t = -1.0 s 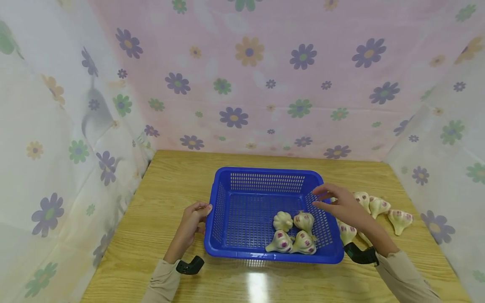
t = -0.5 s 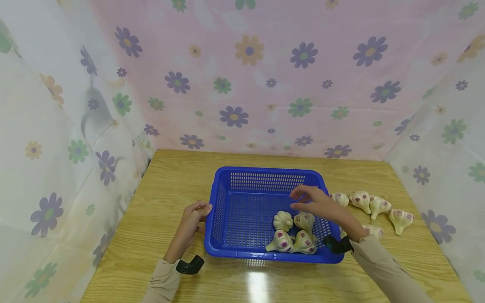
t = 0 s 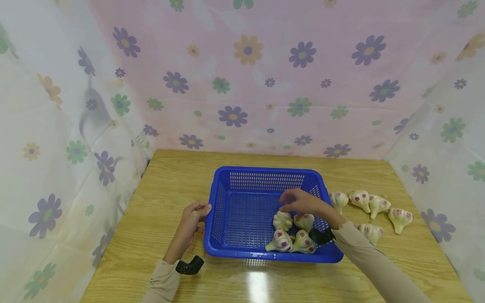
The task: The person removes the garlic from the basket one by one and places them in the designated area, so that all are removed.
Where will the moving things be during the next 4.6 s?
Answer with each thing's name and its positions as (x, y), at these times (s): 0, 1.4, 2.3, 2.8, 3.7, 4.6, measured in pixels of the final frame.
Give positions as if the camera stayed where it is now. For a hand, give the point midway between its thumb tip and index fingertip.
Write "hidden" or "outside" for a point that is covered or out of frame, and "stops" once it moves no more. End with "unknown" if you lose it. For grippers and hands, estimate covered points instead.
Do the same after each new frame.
white garlic bulb with purple spots: (282, 221) (280, 222) (296, 206) (314, 205) (349, 202) (360, 210)
right hand: (285, 207) (281, 222) (296, 207) (313, 205) (348, 202) (361, 208)

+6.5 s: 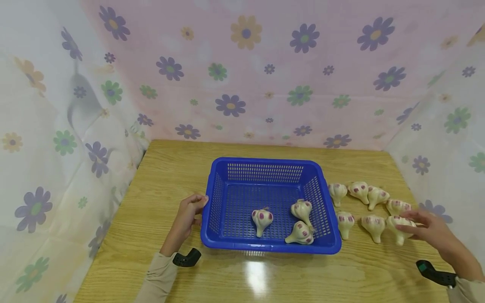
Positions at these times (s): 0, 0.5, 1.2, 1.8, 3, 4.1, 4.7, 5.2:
white garlic bulb with purple spots: (401, 226) (390, 229) stops
right hand: (405, 222) (396, 224) (394, 211) (363, 196) (308, 189) (289, 197) (272, 210) (259, 219)

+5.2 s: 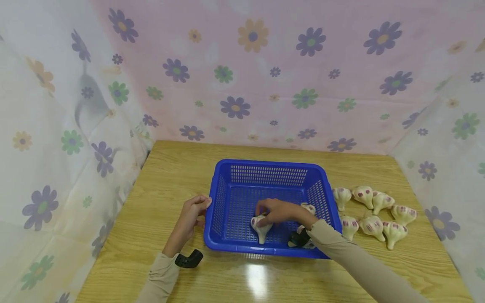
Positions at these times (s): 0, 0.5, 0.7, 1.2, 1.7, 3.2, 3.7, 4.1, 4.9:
white garlic bulb with purple spots: (261, 226) (267, 226) (267, 227) (273, 225) (281, 221) (306, 216) (304, 211) (315, 204) (370, 208)
right hand: (261, 222) (268, 224) (268, 225) (274, 224) (285, 220) (309, 215) (308, 211) (323, 201) (378, 203)

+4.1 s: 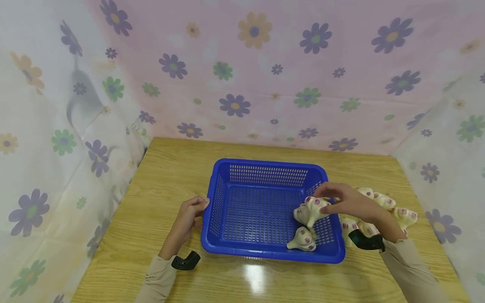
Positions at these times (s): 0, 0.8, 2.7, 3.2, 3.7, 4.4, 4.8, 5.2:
white garlic bulb with purple spots: (316, 209) (376, 216) hidden (425, 247) (433, 252) stops
right hand: (323, 204) (381, 208) unknown

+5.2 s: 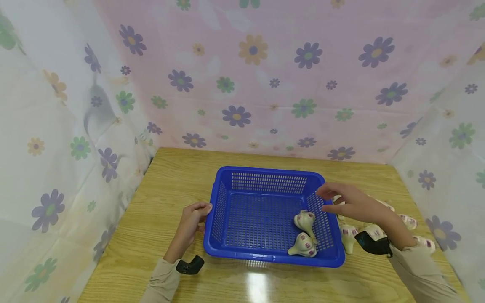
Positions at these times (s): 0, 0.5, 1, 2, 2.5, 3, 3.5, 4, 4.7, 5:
white garlic bulb with purple spots: (305, 221) (305, 221) (305, 221) (301, 223) (309, 211) (336, 213) (354, 231) (362, 245) (364, 252) (362, 256)
right hand: (323, 203) (300, 207) (287, 208) (302, 225) (309, 210) (337, 212) (358, 227) (363, 240) (366, 248) (363, 251)

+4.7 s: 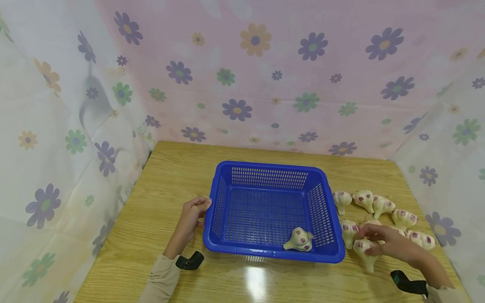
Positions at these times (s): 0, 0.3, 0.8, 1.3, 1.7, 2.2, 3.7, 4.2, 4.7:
white garlic bulb with purple spots: (366, 251) (363, 255) (364, 257) (364, 266) stops
white garlic bulb with purple spots: (300, 240) (300, 240) (300, 240) (300, 240) (300, 240) (300, 240) (302, 240) (303, 237) (309, 229)
right hand: (367, 245) (363, 248) (365, 242) (350, 223) (325, 214) (302, 223) (300, 239) (306, 238) (314, 233)

